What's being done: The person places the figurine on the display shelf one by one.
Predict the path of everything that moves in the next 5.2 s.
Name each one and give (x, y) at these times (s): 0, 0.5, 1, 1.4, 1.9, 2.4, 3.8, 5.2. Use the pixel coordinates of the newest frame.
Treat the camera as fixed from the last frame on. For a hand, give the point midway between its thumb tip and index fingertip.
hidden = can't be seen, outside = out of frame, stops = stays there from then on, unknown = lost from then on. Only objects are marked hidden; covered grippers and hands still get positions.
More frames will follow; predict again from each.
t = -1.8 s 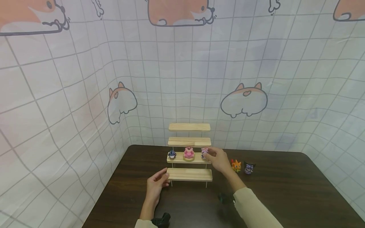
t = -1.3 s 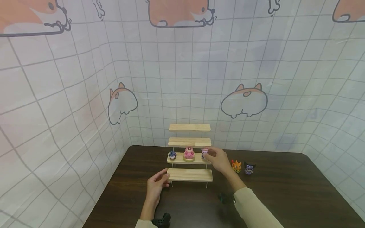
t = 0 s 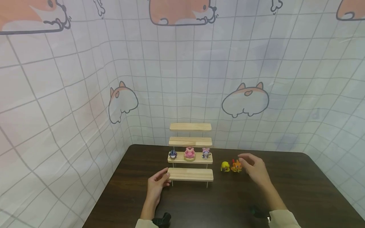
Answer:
black and purple figurine: (250, 169) (250, 169) (250, 169) (250, 168) (250, 168) (250, 168) (248, 167) (222, 168)
right hand: (236, 156) (250, 160) (253, 164) (250, 164) (248, 165) (248, 165) (244, 164) (218, 164)

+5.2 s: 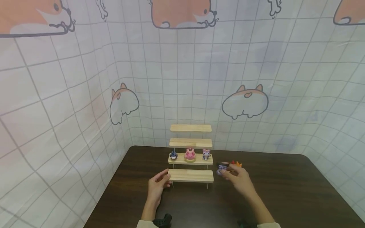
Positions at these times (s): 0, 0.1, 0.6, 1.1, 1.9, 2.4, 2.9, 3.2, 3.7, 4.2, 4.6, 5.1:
black and purple figurine: (222, 169) (221, 169) (212, 168) (204, 169) (189, 171) (183, 172) (178, 170) (177, 169) stops
right hand: (219, 165) (217, 165) (210, 164) (202, 167) (188, 169) (181, 168) (178, 168) (178, 168) (175, 168) stops

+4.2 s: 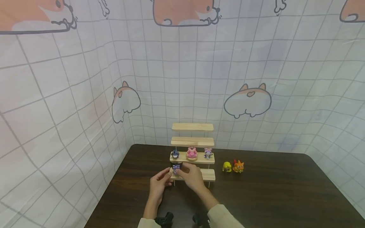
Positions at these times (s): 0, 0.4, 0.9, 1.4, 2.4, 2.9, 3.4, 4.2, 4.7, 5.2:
right hand: (176, 166) (176, 166) (176, 166) (184, 170) (235, 166) stops

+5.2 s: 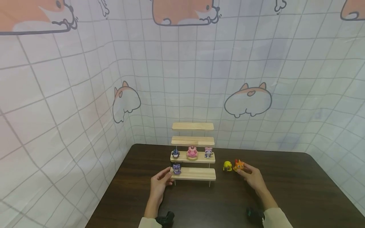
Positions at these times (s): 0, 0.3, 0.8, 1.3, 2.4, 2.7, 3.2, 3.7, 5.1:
orange spiky figurine: (240, 165) (239, 165) (239, 166) (238, 166) (227, 168) (222, 171) (211, 173) (204, 171) (193, 169)
right hand: (237, 164) (237, 164) (237, 165) (236, 165) (227, 168) (220, 170) (210, 172) (203, 170) (192, 166)

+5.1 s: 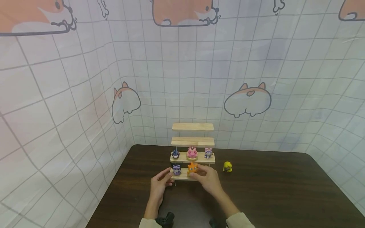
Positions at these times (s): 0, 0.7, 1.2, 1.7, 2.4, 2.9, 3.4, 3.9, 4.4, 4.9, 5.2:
right hand: (192, 167) (191, 168) (191, 167) (191, 167) (197, 170) (212, 171) (231, 165) (229, 163) (226, 163) stops

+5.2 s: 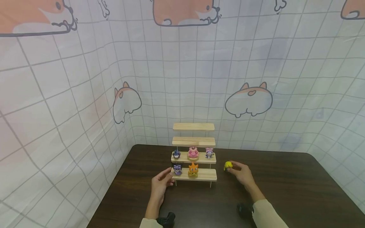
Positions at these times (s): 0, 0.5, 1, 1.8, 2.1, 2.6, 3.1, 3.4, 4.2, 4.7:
yellow figurine: (228, 166) (228, 165) (229, 165) (229, 166) (227, 167) (222, 167) (217, 168) (214, 169) (210, 169) (210, 170)
right hand: (227, 164) (227, 163) (227, 162) (227, 163) (225, 164) (220, 164) (215, 165) (213, 166) (209, 166) (208, 166)

